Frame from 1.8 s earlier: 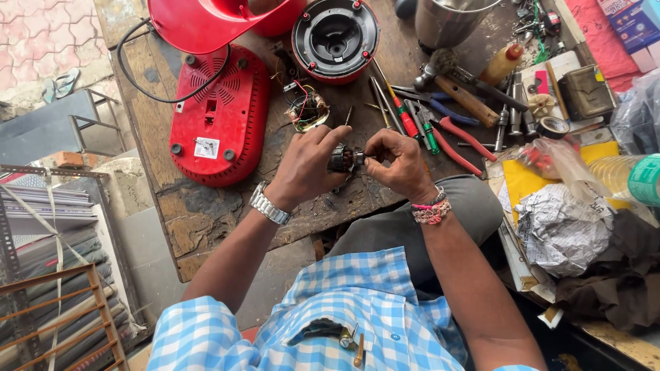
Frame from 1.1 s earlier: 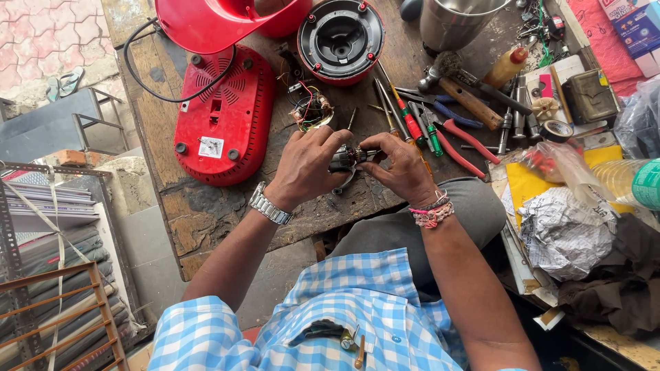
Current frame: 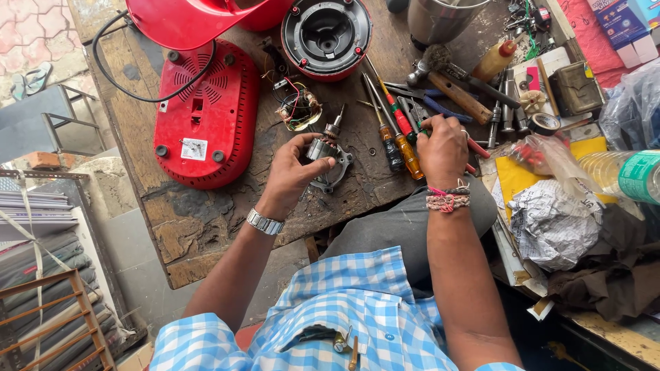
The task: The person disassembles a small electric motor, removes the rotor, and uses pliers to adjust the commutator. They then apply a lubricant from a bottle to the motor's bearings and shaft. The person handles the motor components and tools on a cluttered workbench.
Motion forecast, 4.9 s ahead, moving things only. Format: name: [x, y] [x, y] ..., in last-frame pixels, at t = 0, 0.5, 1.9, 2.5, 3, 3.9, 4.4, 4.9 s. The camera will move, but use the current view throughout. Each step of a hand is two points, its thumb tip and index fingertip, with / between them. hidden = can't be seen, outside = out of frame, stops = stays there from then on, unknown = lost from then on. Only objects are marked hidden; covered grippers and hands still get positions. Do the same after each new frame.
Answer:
motor rotor: [323, 148] [327, 150] [340, 143] [347, 136] [343, 107] [287, 116] [289, 135] [332, 140]
small green screwdriver: [419, 121] [419, 121] [419, 121] [419, 121] [419, 121] [447, 105] [424, 101] [425, 113]
flat grey metal strip: [406, 111] [407, 106] [365, 114] [418, 102] [436, 90] hidden hidden hidden
left hand: [333, 162]/[325, 138] [339, 168]/[328, 137] [343, 160]/[327, 110] [355, 152]/[342, 122] [331, 102]/[344, 104] [283, 107]/[272, 93] [308, 141]/[285, 111] [350, 153]/[334, 113]
right hand: [421, 135]/[427, 126] [410, 123]/[420, 116] [371, 138]/[376, 129] [405, 118]/[410, 113] [440, 106]/[443, 103] [426, 115]/[428, 101] [414, 116]/[425, 105] [416, 127]/[417, 112]

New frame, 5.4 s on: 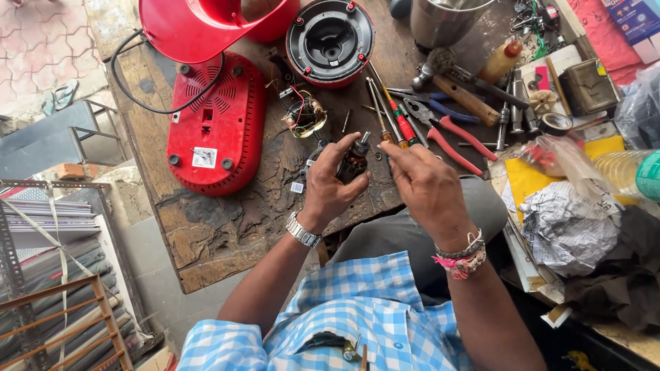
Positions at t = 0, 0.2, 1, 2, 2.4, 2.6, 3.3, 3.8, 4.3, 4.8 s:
motor rotor: [353, 163] [355, 163] [358, 168] [355, 174] [314, 165] [282, 164] [274, 159] [351, 182] [358, 170] [357, 164]
grey metal motor end bracket: [318, 165] [318, 165] [318, 165] [318, 165] [318, 165] [314, 170] [306, 176] [289, 176] stops
small green screwdriver: [397, 155] [394, 158] [389, 165] [384, 170] [423, 146] [361, 164] [332, 176] [384, 155] [402, 137] [417, 130]
amber-handled screwdriver: [401, 142] [401, 142] [401, 142] [401, 142] [401, 142] [401, 142] [401, 142] [401, 142] [398, 118] [425, 114]
black and brown screwdriver: [386, 136] [386, 136] [386, 136] [386, 136] [386, 136] [386, 136] [386, 136] [386, 136] [389, 121] [412, 112]
red and green screwdriver: [403, 123] [403, 123] [403, 123] [403, 123] [403, 123] [403, 123] [403, 123] [403, 123] [409, 107] [427, 98]
left hand: [367, 175]/[357, 133] [369, 176]/[357, 135] [370, 179]/[360, 141] [362, 185]/[356, 148] [330, 176]/[313, 150] [302, 170]/[285, 149] [293, 164]/[268, 138] [360, 192]/[349, 160] [367, 181]/[352, 153] [366, 176]/[353, 152]
right hand: [389, 163]/[384, 140] [387, 163]/[381, 143] [381, 164]/[378, 149] [376, 171]/[373, 157] [413, 143]/[420, 116] [354, 171]/[357, 156] [324, 184]/[324, 172] [376, 161]/[382, 149] [407, 149]/[410, 132] [409, 140]/[419, 127]

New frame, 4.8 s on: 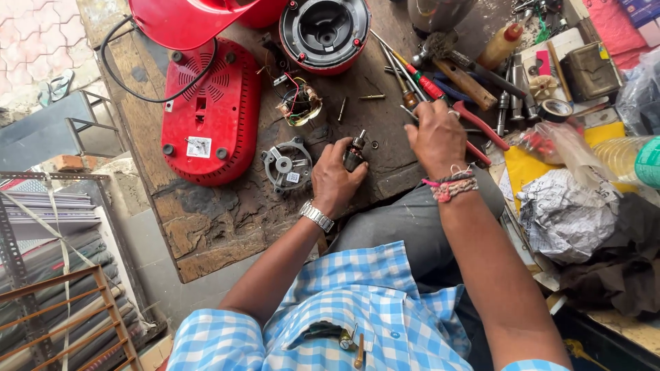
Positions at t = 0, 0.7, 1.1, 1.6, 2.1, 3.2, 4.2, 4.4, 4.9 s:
motor rotor: [354, 154] [356, 168] [355, 171] [352, 167] [355, 169] [355, 168] [351, 170] [351, 170] [342, 149]
red-handled pliers: [462, 122] [462, 122] [462, 122] [462, 122] [462, 122] [462, 122] [453, 119] [450, 128] [419, 173]
small green screwdriver: [416, 117] [396, 163] [393, 163] [377, 162] [424, 134] [447, 143] stops
amber-handled screwdriver: [423, 101] [402, 131] [402, 131] [402, 131] [402, 131] [421, 113] [421, 127] stops
black and brown screwdriver: [409, 99] [382, 123] [382, 123] [382, 123] [382, 123] [400, 111] [392, 123] stops
red and green screwdriver: [426, 83] [412, 96] stops
left hand: [364, 165]/[350, 141] [365, 174]/[353, 145] [364, 175]/[352, 146] [362, 174]/[349, 146] [364, 174]/[353, 146] [364, 176]/[353, 148] [363, 175]/[350, 148] [362, 176]/[349, 149] [360, 161]/[335, 126]
right hand: [407, 128]/[418, 114] [386, 163]/[383, 152] [383, 162]/[379, 155] [373, 164]/[373, 153] [423, 139]/[426, 125] [391, 149]/[393, 138] [467, 143]/[470, 127] [472, 140]/[481, 139] [439, 183]/[431, 161]

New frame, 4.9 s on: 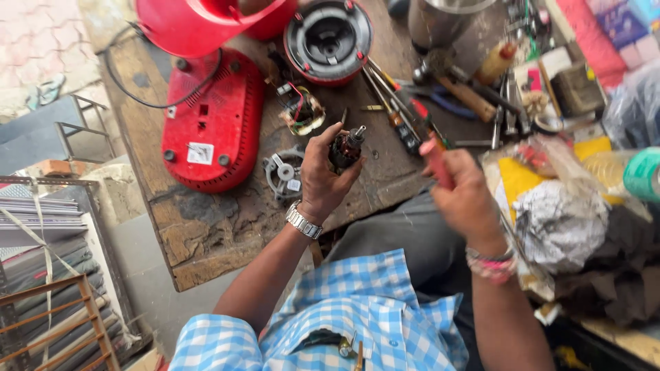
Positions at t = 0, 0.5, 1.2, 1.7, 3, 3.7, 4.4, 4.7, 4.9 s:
motor rotor: [345, 149] [342, 140] [345, 145] [342, 148] [335, 152] [344, 165] [364, 144] stops
red-handled pliers: [433, 155] [410, 154] [412, 160] [411, 161] [434, 137] [470, 123] [465, 121] stops
left hand: [362, 161]/[340, 126] [364, 152]/[350, 117] [359, 161]/[358, 120] [359, 166]/[360, 123] [345, 170]/[339, 136] [358, 172]/[351, 151] [357, 157]/[343, 129] [352, 140]/[352, 127] [351, 132]/[360, 132]
right hand: [439, 184]/[431, 162] [417, 180]/[407, 150] [415, 178]/[409, 151] [407, 177]/[408, 153] [463, 160]/[441, 139] [483, 154]/[478, 123] [359, 151]/[359, 134] [365, 149]/[364, 132] [366, 148]/[366, 131]

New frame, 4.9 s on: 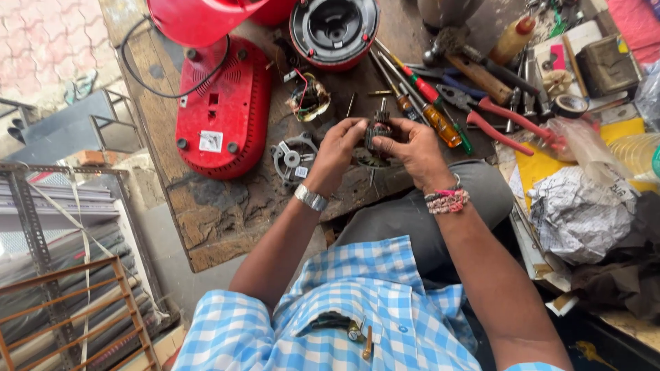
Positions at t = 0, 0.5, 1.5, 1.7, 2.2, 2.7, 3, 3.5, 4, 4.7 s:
motor rotor: [377, 137] [367, 147] [366, 149] [367, 149] [368, 150] [369, 148] [370, 147] [373, 148] stops
red-handled pliers: [482, 113] [482, 113] [482, 113] [482, 113] [482, 113] [483, 111] [483, 113] [432, 126] [407, 136] [406, 133]
left hand: [361, 124]/[370, 124] [363, 122]/[374, 123] [355, 126]/[366, 121] [356, 126]/[365, 122] [362, 127]/[368, 123] [359, 130]/[366, 121] [366, 135]/[367, 121] [380, 136]/[368, 123] [382, 137]/[369, 124] [387, 150]/[368, 123]
right hand: [376, 141]/[377, 123] [376, 141]/[373, 128] [392, 127]/[390, 120] [395, 123]/[390, 119] [398, 120]/[393, 116] [492, 139]/[503, 112] [493, 142]/[502, 118] [448, 161]/[449, 124] [430, 167]/[411, 142] [429, 167]/[413, 141]

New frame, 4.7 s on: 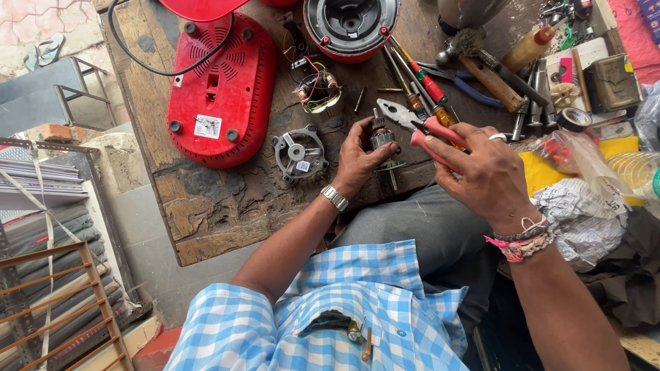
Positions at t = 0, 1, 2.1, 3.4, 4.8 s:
red-handled pliers: [426, 132] [431, 138] [421, 133] [472, 134] [489, 121]
black and brown screwdriver: [417, 106] [417, 106] [417, 106] [417, 106] [428, 114]
right hand: [440, 168]/[428, 141] [440, 169]/[428, 145] [437, 153]/[433, 127] [481, 151]/[482, 134] [434, 125]/[432, 112]

